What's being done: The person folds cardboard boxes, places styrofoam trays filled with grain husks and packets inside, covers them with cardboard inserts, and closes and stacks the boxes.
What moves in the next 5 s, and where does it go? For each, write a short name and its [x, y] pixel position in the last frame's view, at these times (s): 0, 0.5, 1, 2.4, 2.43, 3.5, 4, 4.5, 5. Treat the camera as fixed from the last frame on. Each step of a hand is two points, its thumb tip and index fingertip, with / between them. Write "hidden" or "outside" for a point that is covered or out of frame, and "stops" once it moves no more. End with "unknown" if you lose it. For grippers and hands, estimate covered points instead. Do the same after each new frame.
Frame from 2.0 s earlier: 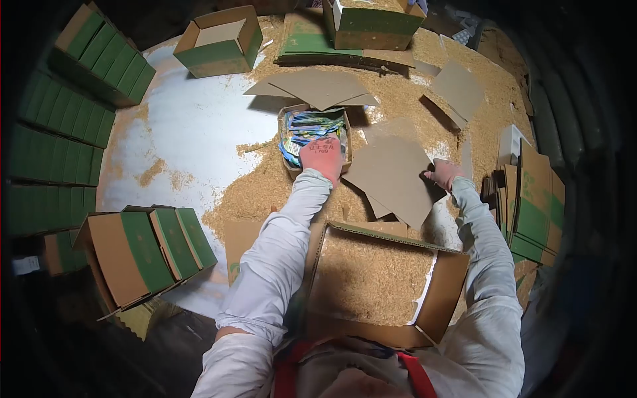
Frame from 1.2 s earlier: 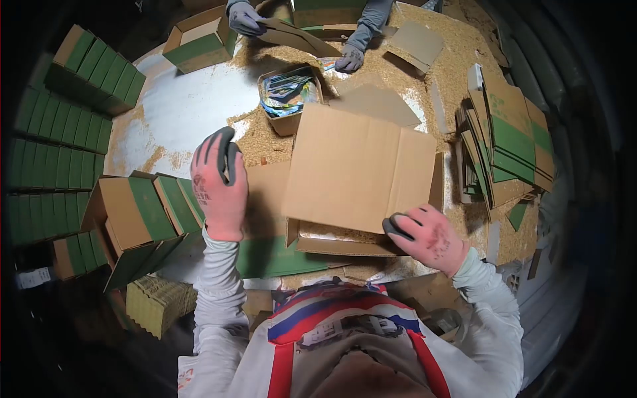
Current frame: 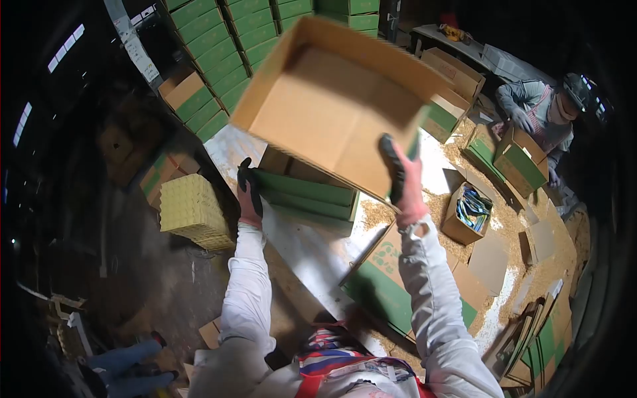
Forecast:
green and brown cardboard box: [333, 107] [318, 135] hidden hidden hidden hidden hidden [282, 120] [282, 120]
bundle of flattened boxes: [542, 343] [542, 343] [538, 339] [493, 371] [493, 374] hidden hidden hidden hidden
green and brown cardboard box: hidden hidden hidden hidden hidden hidden [421, 289] [421, 289] [454, 327]
left hand: [245, 176]/[243, 168] [361, 212]/[356, 189] [524, 319]/[516, 332] [519, 336]/[517, 337] [521, 338]/[518, 339] unknown
right hand: [394, 142]/[400, 131] [452, 254]/[468, 242] unknown

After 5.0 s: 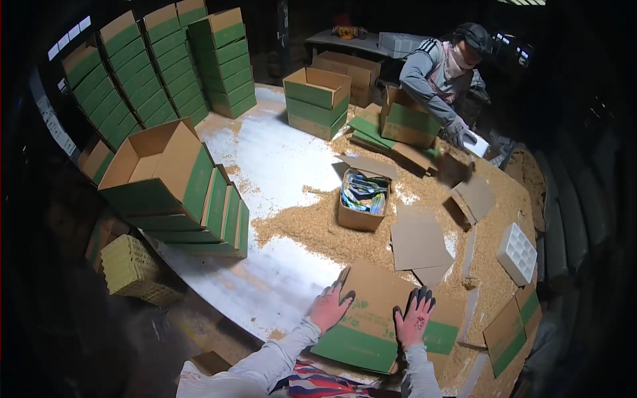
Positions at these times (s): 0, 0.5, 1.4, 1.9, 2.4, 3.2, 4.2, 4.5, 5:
green and brown cardboard box: [388, 320] [405, 337] [441, 311] [451, 308] [398, 316] [402, 319] [434, 329] stops
foam tray filled with husks: [484, 321] [484, 321] [484, 321] [484, 321] [484, 321] [492, 313] [429, 325] stops
brown cardboard insert: [418, 237] [418, 237] [418, 237] [418, 237] [418, 237] [418, 237] [418, 237] [417, 243] [437, 247]
left hand: [349, 296]/[339, 280] [408, 301]/[419, 287] [460, 323]/[477, 316] [399, 338]/[415, 294] [382, 287]/[385, 262] [385, 293]/[383, 266] [422, 279]/[420, 260] [380, 192]/[370, 180] [380, 177]/[379, 168]
right hand: [398, 309]/[420, 289] [453, 337]/[479, 315] [470, 343]/[500, 320] [494, 336]/[493, 323] [479, 353]/[483, 351] [500, 342]/[503, 333] [496, 277]/[502, 262] [440, 260]/[450, 249] [468, 249]/[462, 254]

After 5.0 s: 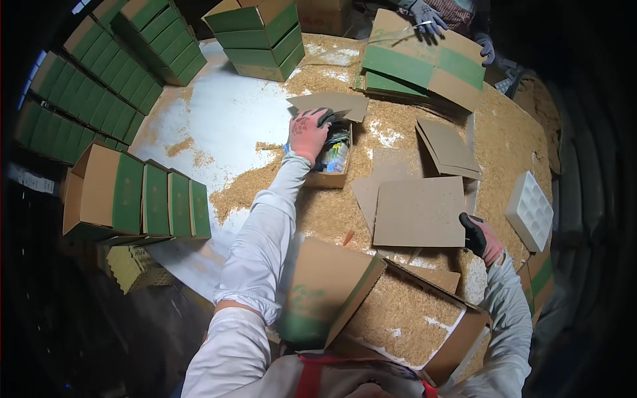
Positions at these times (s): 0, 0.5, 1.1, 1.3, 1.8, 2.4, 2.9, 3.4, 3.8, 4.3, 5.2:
green and brown cardboard box: [408, 320] [408, 320] [408, 320] [408, 320] [414, 333] [326, 256] [105, 160] [98, 163] stops
brown cardboard insert: [420, 212] [508, 223] [427, 332] [409, 337] [406, 345] [406, 345] hidden hidden hidden hidden hidden
green and brown cardboard box: [314, 289] [314, 289] [314, 289] [314, 289] [314, 289] [314, 289] [314, 289] [365, 284] [378, 295] [384, 332] [408, 300]
small colorful packet: hidden [321, 131] [377, 159] [377, 159] [377, 159] [377, 159] [377, 159] [377, 159] [377, 159] [377, 159] hidden
left hand: [331, 124]/[328, 112] [319, 117]/[300, 110] [382, 312]/[396, 290] [383, 357]/[401, 341] [348, 304]/[360, 280] [156, 275]/[140, 257] [84, 235]/[87, 223] [288, 278]/[280, 261] [283, 340]/[287, 313] [353, 381]/[366, 352] [429, 322]/[440, 271]
right hand: [464, 215]/[456, 220] [524, 269]/[517, 266] [460, 378]/[470, 359] [438, 361]/[440, 355] [465, 361]/[472, 347] [374, 331]/[378, 300] [88, 175]/[108, 158] [383, 283]/[407, 259] [428, 352]/[470, 330] outside [441, 350]/[476, 324]

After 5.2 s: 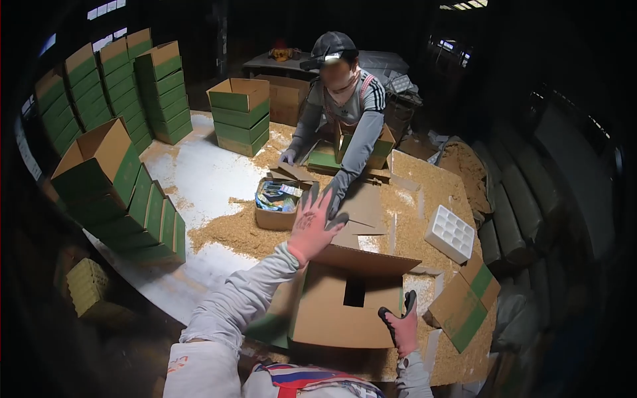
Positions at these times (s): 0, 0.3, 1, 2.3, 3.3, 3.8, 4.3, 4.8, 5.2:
green and brown cardboard box: [350, 298] [345, 305] [335, 308] [373, 310] [373, 310] [373, 310] [373, 310] [373, 310] [368, 311]
foam tray filled with husks: hidden hidden [445, 361] [368, 314] [366, 320] [366, 320] [366, 320] hidden hidden
brown cardboard insert: [331, 237] [331, 237] [331, 237] [331, 237] [332, 235] [359, 220] [442, 242] [381, 312] [367, 313]
small colorful packet: [343, 259] [343, 259] [343, 259] [343, 259] [344, 244] [330, 227] [391, 290] [330, 241] [318, 266]
left hand: [349, 240]/[342, 201] [308, 323]/[297, 274] [298, 285]/[296, 270] [337, 274]/[336, 258] [337, 249]/[332, 244] [325, 243]/[322, 240] [374, 300]/[371, 292] [320, 255]/[312, 248] [337, 312]/[331, 298]
right hand: [385, 312]/[408, 291] [413, 303]/[403, 291] [451, 377]/[449, 382] [403, 321]/[412, 311] [356, 253]/[365, 252] [389, 233]/[390, 234] [461, 291]/[467, 281] [401, 341]/[395, 335] [392, 331]/[399, 317]

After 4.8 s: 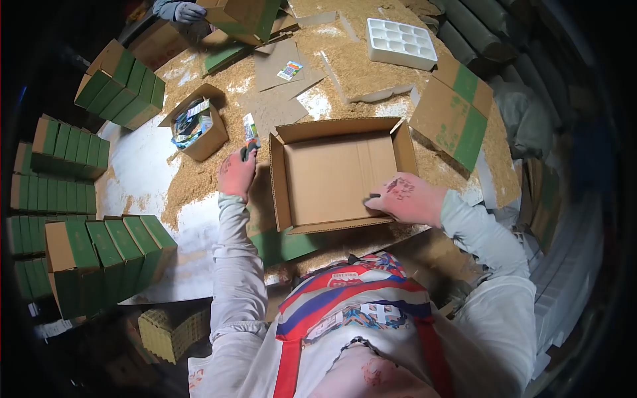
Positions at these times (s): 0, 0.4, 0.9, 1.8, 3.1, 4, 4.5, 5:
green and brown cardboard box: [341, 174] [341, 175] [109, 174] [54, 267] stops
small colorful packet: [250, 129] [257, 162] hidden hidden hidden hidden hidden hidden
green and brown cardboard box: [274, 239] [274, 239] [274, 239] [274, 239] [271, 191] [292, 180] [285, 208] [318, 198]
left hand: [248, 150]/[239, 149] [306, 197]/[295, 184] [80, 297]/[74, 302] [151, 257]/[137, 262] [222, 221]/[228, 196] [302, 185]/[319, 157] [239, 211]/[214, 178] [236, 196]/[229, 183]
right hand: [390, 203]/[378, 198] [383, 184]/[385, 161] [171, 172]/[160, 159] [328, 130]/[330, 123] [293, 191]/[279, 138] [366, 229]/[341, 174] [331, 187]/[335, 141] [375, 168]/[377, 159]

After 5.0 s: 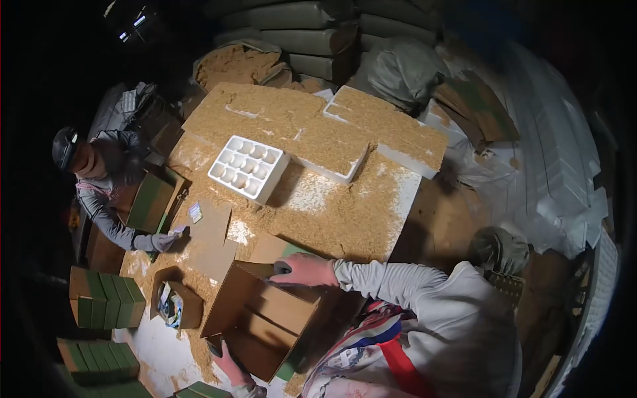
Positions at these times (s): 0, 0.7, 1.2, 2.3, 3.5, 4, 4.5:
green and brown cardboard box: [264, 318] [265, 329] [337, 275] [280, 297] [304, 296] stops
foam tray filled with husks: [413, 144] [403, 174] [217, 294] [266, 298] [266, 298] [266, 298] hidden
brown cardboard insert: [211, 254] [211, 254] [211, 254] [211, 254] [183, 209] [232, 304] [258, 297]
left hand: [221, 347]/[213, 340] [225, 345]/[216, 342] [218, 299]/[213, 295] [220, 324]/[204, 317] [171, 290]/[167, 287] [189, 339]/[181, 341] [199, 349]/[193, 340]
right hand: [282, 272]/[286, 256] [437, 184]/[431, 178] [241, 259]/[235, 263] [291, 219]/[279, 204] [209, 190]/[212, 186] [280, 280]/[273, 284] [261, 327]/[240, 321]

